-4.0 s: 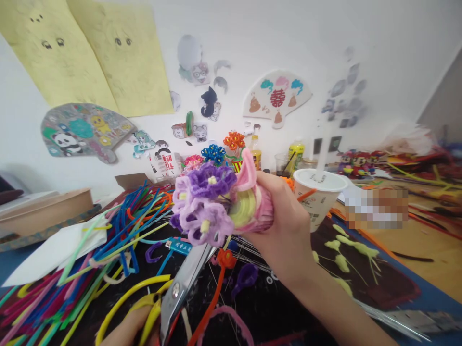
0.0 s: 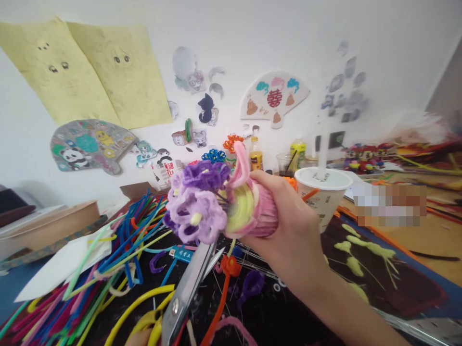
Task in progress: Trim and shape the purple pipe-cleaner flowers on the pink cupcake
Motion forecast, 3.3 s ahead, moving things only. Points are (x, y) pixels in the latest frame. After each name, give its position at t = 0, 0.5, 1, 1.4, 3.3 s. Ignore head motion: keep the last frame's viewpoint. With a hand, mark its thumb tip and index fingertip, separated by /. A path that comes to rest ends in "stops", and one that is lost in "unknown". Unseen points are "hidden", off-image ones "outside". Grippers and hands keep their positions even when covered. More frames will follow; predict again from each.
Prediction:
pink pipe-cleaner cupcake with purple flowers: (227, 204) (245, 191) (227, 210) (215, 226) (220, 214)
scissors with yellow and red handles: hidden hidden (179, 303) (201, 286) (201, 286)
right hand: (235, 217)/(245, 180) (246, 210)/(256, 175) (232, 233)/(234, 192) (225, 245)/(222, 206) (222, 249)/(240, 192)

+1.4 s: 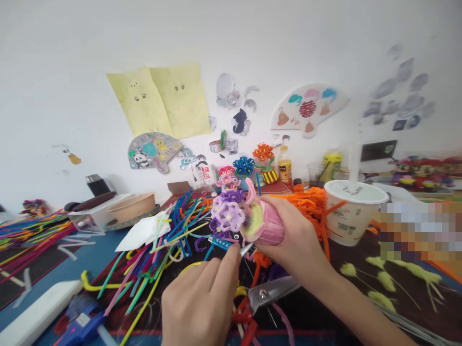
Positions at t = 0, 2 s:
pink pipe-cleaner cupcake with purple flowers: (251, 217) (258, 208)
left hand: (229, 270)/(237, 252) (210, 312)/(222, 298)
right hand: (258, 233)/(258, 203) (258, 232)/(274, 193)

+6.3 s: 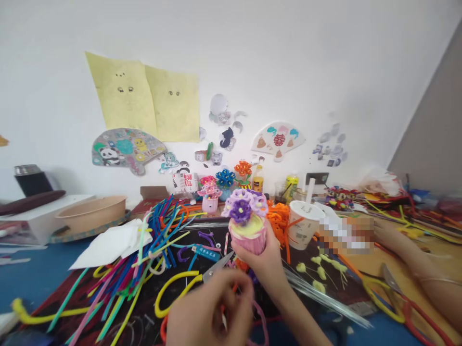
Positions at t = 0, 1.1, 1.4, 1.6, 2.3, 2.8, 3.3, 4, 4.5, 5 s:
pink pipe-cleaner cupcake with purple flowers: (247, 223) (241, 246) (246, 244) (246, 245) (243, 246) (241, 246) (246, 245) (249, 243) stops
left hand: (233, 263)/(228, 260) (233, 252)/(222, 278) (233, 251)/(219, 278) (235, 253)/(221, 277) (232, 252)/(227, 271) (230, 252)/(231, 261) (232, 254)/(234, 267) (235, 261)/(240, 251) (235, 263)/(238, 255) (236, 264)/(239, 250)
right hand: (233, 244)/(247, 221) (230, 265)/(251, 235) (234, 261)/(256, 234) (235, 262)/(258, 234) (232, 265)/(249, 236) (232, 270)/(245, 237) (234, 265)/(251, 237) (235, 262)/(254, 235) stops

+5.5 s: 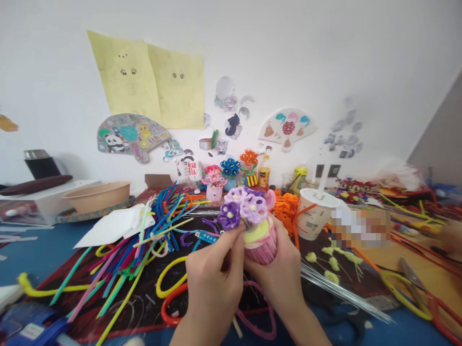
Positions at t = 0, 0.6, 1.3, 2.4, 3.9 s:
pink pipe-cleaner cupcake with purple flowers: (253, 226) (254, 226) (259, 227) (261, 225) (263, 223)
left hand: (240, 242)/(244, 232) (241, 243)/(244, 233) (244, 246)/(246, 240) (242, 245)/(244, 234) (244, 248)/(253, 229)

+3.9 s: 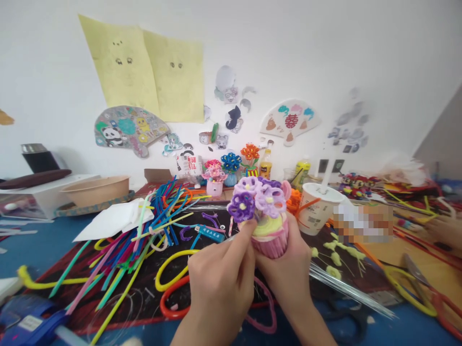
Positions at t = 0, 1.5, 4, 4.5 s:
pink pipe-cleaner cupcake with purple flowers: (263, 217) (253, 215) (259, 194) (259, 195)
left hand: (244, 243)/(253, 223) (260, 235)/(245, 208) unknown
right hand: (243, 240)/(268, 213) (274, 219)/(249, 211) (249, 214)/(272, 193) (249, 215)/(272, 194)

